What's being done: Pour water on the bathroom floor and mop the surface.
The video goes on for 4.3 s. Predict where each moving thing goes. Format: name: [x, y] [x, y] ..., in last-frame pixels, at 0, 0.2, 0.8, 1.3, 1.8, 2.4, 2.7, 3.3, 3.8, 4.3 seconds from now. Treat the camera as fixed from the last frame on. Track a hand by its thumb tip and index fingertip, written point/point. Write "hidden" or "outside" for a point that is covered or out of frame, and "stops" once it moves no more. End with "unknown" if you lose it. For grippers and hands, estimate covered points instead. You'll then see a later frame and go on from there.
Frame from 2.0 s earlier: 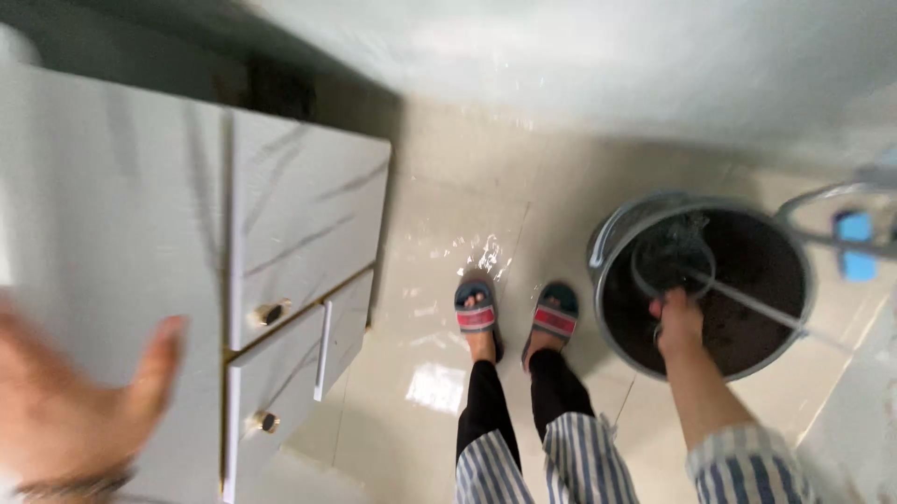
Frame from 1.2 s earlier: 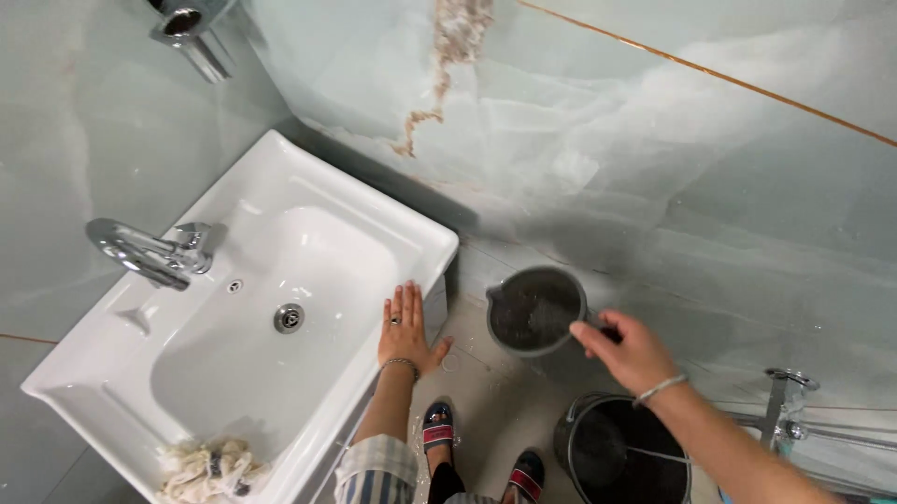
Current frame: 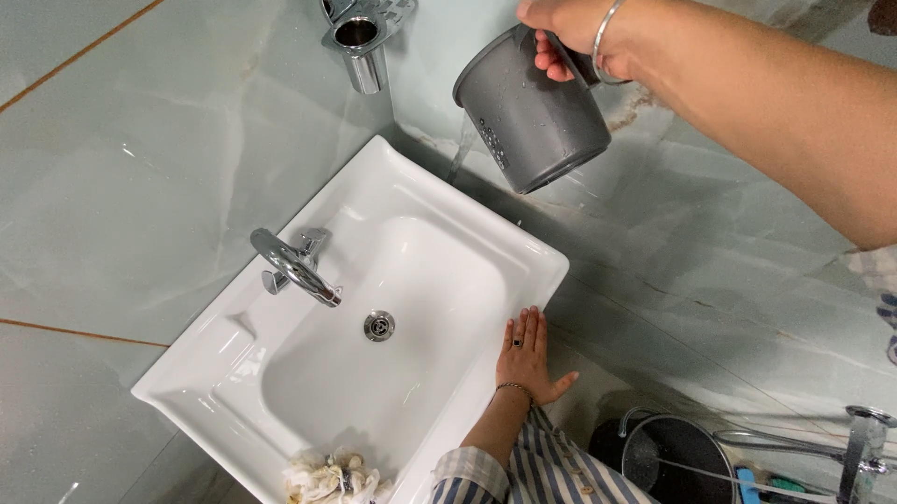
gray plastic mug: [533, 112] [529, 108] [510, 123] [495, 134] [720, 369] outside [708, 496] [708, 457] [674, 436] [693, 499]
left hand: [576, 375]/[540, 315] [572, 376]/[538, 316] [567, 385]/[535, 325] [564, 387]/[532, 327] [555, 392]/[532, 336] [590, 447]/[582, 403] outside/[607, 470] [586, 491]/[567, 460] [584, 495]/[564, 466] [604, 498]/[584, 472]

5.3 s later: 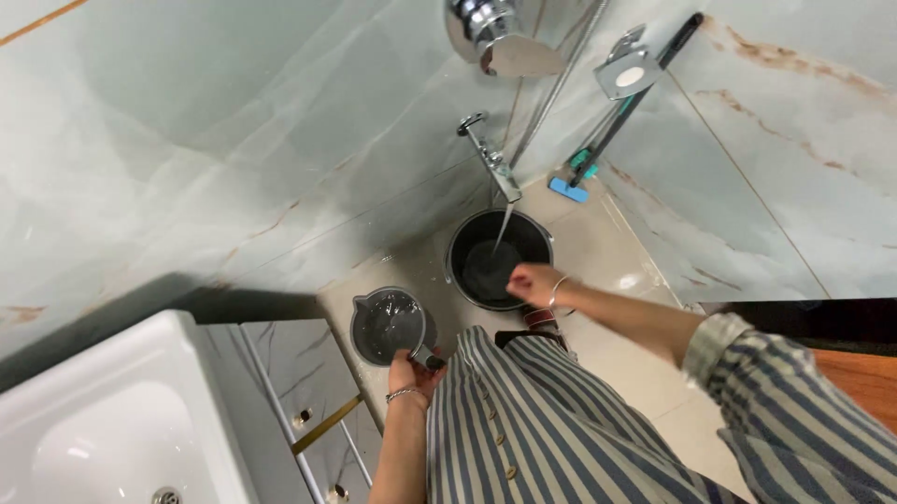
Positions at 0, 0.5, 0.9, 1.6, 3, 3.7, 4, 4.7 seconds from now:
gray plastic mug: [392, 326] [428, 330] [469, 363] [472, 388] [417, 404] [412, 383] [404, 382] [400, 379]
long-handled blue floor brush: [624, 112] [624, 112] [649, 91] [674, 191] [368, 287] [371, 293] [390, 286] [376, 297]
left hand: [406, 349]/[422, 343] [446, 347]/[457, 339] [490, 379]/[499, 371] [494, 407]/[511, 398] [434, 418]/[447, 410] [427, 395]/[440, 389] [421, 393]/[434, 388] [414, 388]/[426, 384]
right hand: [510, 284]/[514, 279] [731, 48]/[716, 26] [717, 28]/[700, 9] [733, 199]/[716, 184] [409, 286]/[401, 279] [399, 280]/[395, 279] [418, 274]/[415, 276] [408, 281]/[402, 281]

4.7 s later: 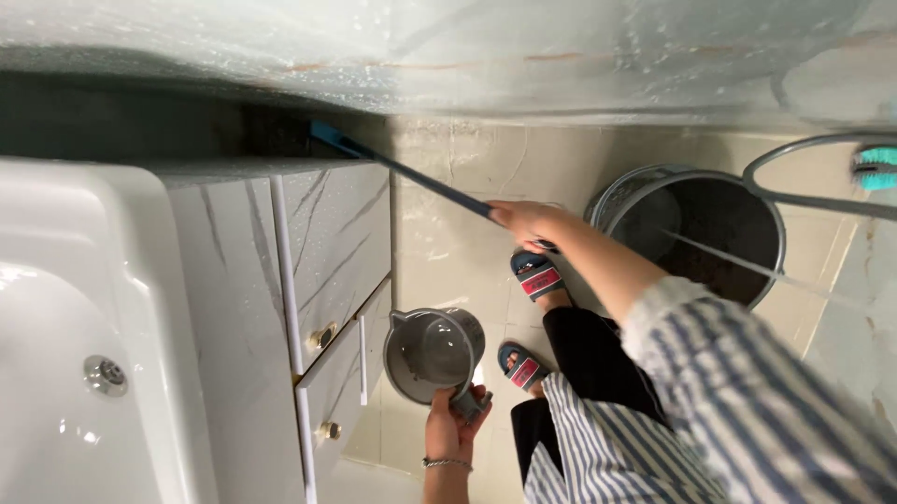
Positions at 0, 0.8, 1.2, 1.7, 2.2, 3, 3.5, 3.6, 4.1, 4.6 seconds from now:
gray plastic mug: [433, 354] [445, 328] [472, 296] [456, 285] [434, 294] [425, 289] [434, 283] [437, 284] [436, 310] [402, 341]
long-handled blue floor brush: [437, 186] [465, 206] [536, 271] [519, 246] [453, 198] [465, 199] [528, 231] [505, 233] [556, 296] [528, 310]
left hand: [448, 383]/[465, 380] [448, 359]/[464, 364] [455, 309]/[473, 332] [437, 304]/[459, 326] [417, 312]/[441, 333] [416, 309]/[436, 325] [441, 313]/[432, 315] [443, 312]/[430, 313] [446, 306]/[428, 315] [461, 326]/[431, 333]
right hand: [507, 219]/[495, 206] [530, 255]/[521, 240] [620, 357]/[614, 319] [609, 333]/[592, 298] [556, 251]/[517, 224] [591, 272]/[553, 236] [621, 334]/[618, 299] [599, 321]/[595, 287] [633, 382]/[633, 347] [571, 384]/[582, 348]

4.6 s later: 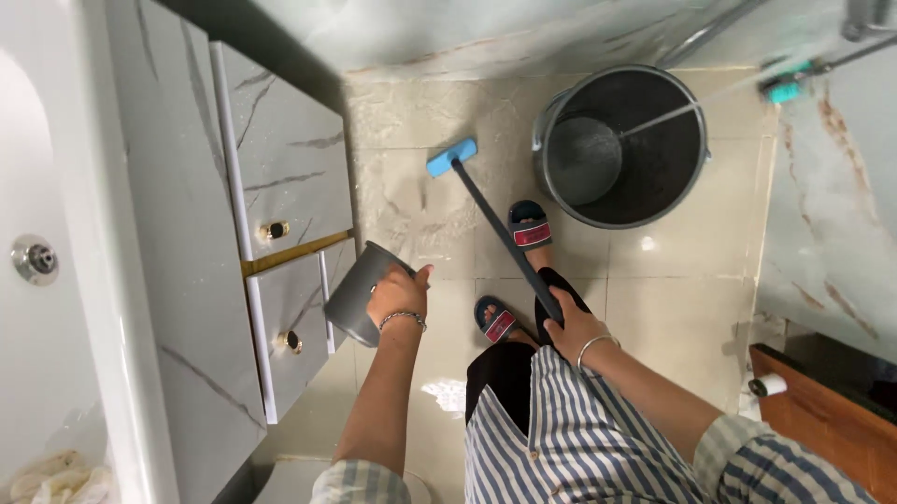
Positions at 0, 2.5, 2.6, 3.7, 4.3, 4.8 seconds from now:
gray plastic mug: [367, 291] [715, 187] [704, 191] [774, 40] [841, 104] outside
long-handled blue floor brush: [505, 235] outside stops
left hand: [432, 269]/[399, 282] [712, 216]/[711, 243] [699, 209]/[699, 237] [744, 62]/[711, 101] [809, 144]/[808, 163] [883, 137]/[881, 159]

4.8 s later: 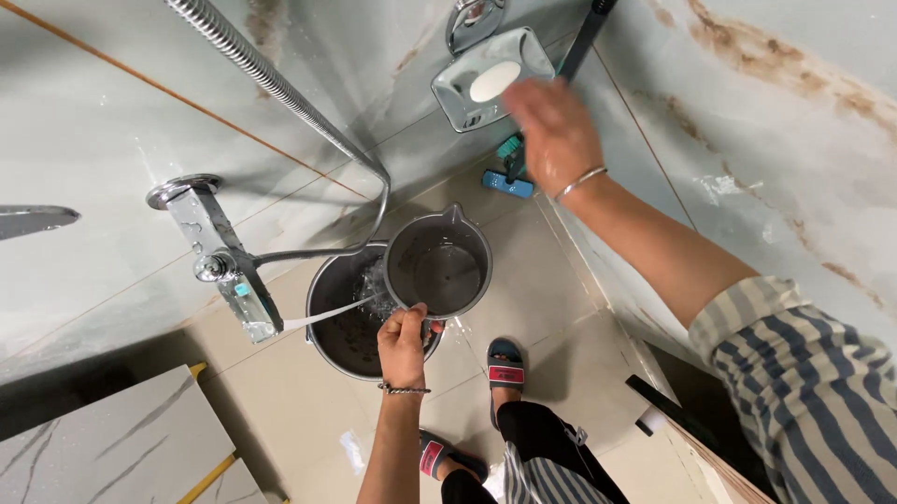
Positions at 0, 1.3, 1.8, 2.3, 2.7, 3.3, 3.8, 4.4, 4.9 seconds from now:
gray plastic mug: [437, 265] [422, 248] [449, 349] [440, 385] [401, 407] [342, 354] [331, 417] [335, 449] [366, 427]
gray floral bucket: [369, 314] [369, 314] [369, 314] [369, 314] [369, 314] [369, 314] [393, 289] [427, 302] [449, 335]
white soap bar: [493, 80] [493, 80] [493, 80] [488, 89] [481, 136] hidden hidden hidden hidden
left hand: [421, 309]/[428, 325] [449, 260]/[419, 288] [463, 361]/[454, 388] [451, 402]/[444, 417] [383, 428]/[401, 443] [348, 388]/[364, 402] [339, 461]/[357, 466] [328, 493]/[344, 495] [349, 470]/[363, 473]
right hand: [525, 130]/[506, 98] [505, 147]/[517, 101] [458, 164]/[459, 127] [511, 106]/[490, 80] [407, 254]/[401, 252] [296, 321]/[312, 324] [434, 355]/[434, 339] [415, 320]/[439, 327] [495, 342]/[499, 363]

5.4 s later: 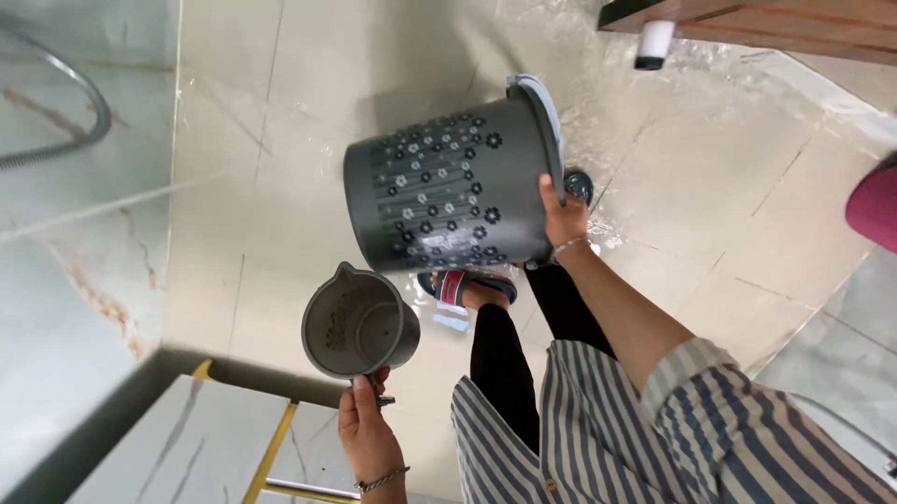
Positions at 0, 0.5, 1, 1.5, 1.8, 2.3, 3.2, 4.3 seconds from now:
gray plastic mug: [360, 323] [366, 278] [319, 285] [66, 108] [109, 63] [73, 44] [172, 89] [215, 81]
gray floral bucket: [451, 185] [577, 177] [559, 165] [533, 129] [530, 147] [457, 115] [80, 139] [80, 139]
left hand: [357, 380]/[377, 377] [359, 341]/[381, 336] [285, 329]/[321, 332] outside outside [72, 122]/[120, 148] [159, 160]/[167, 198] [156, 37]/[116, 19]
right hand: [542, 179]/[542, 206] [718, 184]/[679, 192] [686, 164]/[659, 194] [672, 126]/[642, 137] [663, 132]/[639, 150] [486, 148]/[509, 135] [230, 188]/[252, 157] outside/[204, 30]

